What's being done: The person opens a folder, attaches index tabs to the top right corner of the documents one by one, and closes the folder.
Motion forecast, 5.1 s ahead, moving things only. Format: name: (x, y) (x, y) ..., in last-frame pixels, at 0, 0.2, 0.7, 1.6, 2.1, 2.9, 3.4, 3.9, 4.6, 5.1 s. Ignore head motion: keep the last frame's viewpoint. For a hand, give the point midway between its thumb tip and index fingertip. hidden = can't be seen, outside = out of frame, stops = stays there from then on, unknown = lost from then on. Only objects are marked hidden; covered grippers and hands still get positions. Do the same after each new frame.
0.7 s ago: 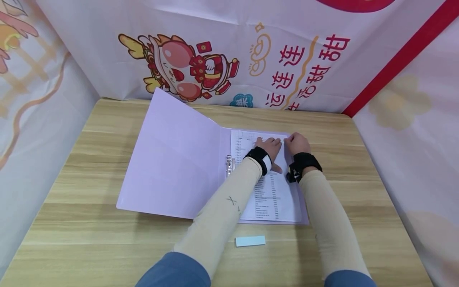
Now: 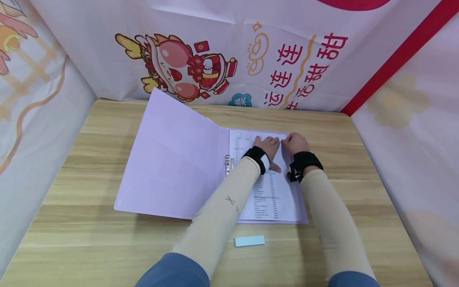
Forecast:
left hand: (277, 156) (277, 156) (277, 156) (277, 156) (277, 156) (277, 156) (276, 158) (277, 158) (275, 174) (275, 194)
right hand: (282, 142) (282, 143) (288, 143) (283, 140) (283, 142) (286, 143) (285, 143) (285, 143) (288, 149) (293, 181)

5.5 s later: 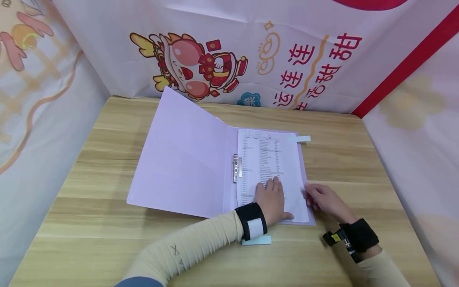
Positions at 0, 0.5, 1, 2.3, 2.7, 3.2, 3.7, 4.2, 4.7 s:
printed paper sheet: (270, 172) (270, 172) (270, 172) (270, 172) (275, 172) (277, 172) (278, 165) (258, 165) (230, 164)
light blue index tab: (300, 139) (300, 139) (300, 139) (300, 139) (300, 139) (300, 139) (305, 125) (264, 112) (220, 98)
left hand: (283, 199) (282, 200) (281, 197) (294, 210) (294, 203) (290, 202) (262, 193) (222, 185) (194, 200)
right hand: (300, 192) (300, 192) (300, 193) (298, 188) (297, 185) (299, 184) (297, 175) (278, 162) (244, 154)

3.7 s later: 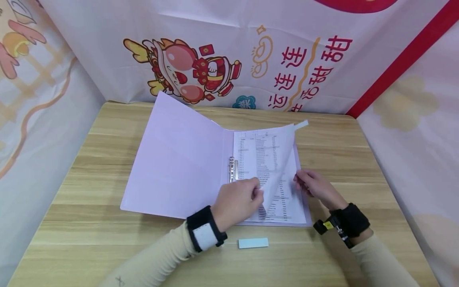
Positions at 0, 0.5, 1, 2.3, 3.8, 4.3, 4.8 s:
printed paper sheet: (263, 168) (247, 168) (221, 167) (204, 173) stops
light blue index tab: (299, 126) (264, 116) (215, 102) (187, 127) stops
left hand: (257, 195) (217, 188) (189, 204) (163, 215) (168, 220) (164, 206) (168, 201)
right hand: (292, 177) (274, 163) (239, 157) (218, 162) stops

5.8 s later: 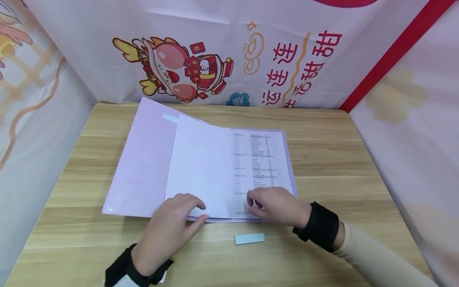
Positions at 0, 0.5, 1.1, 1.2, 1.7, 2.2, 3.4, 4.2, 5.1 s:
pad of light blue index tabs: (250, 238) (250, 238) (251, 240) (252, 239) (257, 216) (254, 200) (243, 195) stops
left hand: (203, 214) (209, 209) (207, 212) (207, 212) (207, 210) (227, 197) stops
right hand: (246, 210) (253, 241) (257, 241) (258, 240) (265, 220) (259, 204) (247, 195) (247, 198) (247, 200)

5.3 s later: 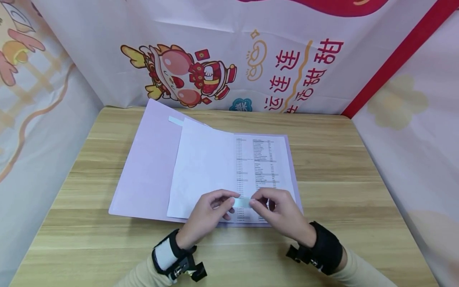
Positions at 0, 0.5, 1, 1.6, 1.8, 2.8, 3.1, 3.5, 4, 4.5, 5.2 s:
pad of light blue index tabs: (242, 203) (242, 208) (240, 210) (239, 211) (240, 211) (242, 214) (242, 215) (242, 215) (237, 214) (241, 218) (248, 233)
light blue index tab: hidden (246, 203) (244, 204) (244, 205) (245, 206) (249, 205) (250, 205) (251, 205) (256, 201) (260, 194) (264, 188)
left hand: (233, 197) (241, 209) (241, 215) (237, 212) (237, 213) (235, 216) (235, 217) (236, 218) (237, 218) (241, 224) (242, 238)
right hand: (247, 204) (244, 204) (246, 204) (255, 204) (255, 205) (259, 201) (262, 201) (262, 202) (267, 199) (270, 194) (273, 187)

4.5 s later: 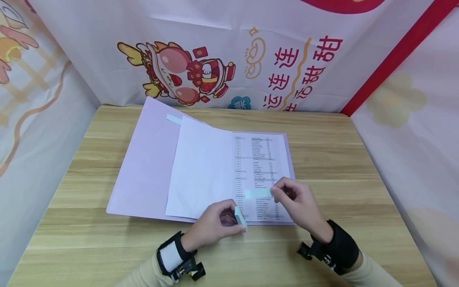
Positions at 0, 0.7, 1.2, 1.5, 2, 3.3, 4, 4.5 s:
pad of light blue index tabs: (240, 217) (247, 232) (247, 242) (247, 244) (247, 241) (242, 241) stops
light blue index tab: (259, 193) (263, 187) (263, 186) (263, 187) (267, 186) (293, 138) (286, 138) (283, 139)
left hand: (239, 223) (241, 237) (242, 242) (241, 243) (241, 240) (268, 143) (271, 156) (273, 150)
right hand: (269, 193) (272, 186) (270, 186) (270, 186) (275, 185) (298, 139) (292, 137) (290, 138)

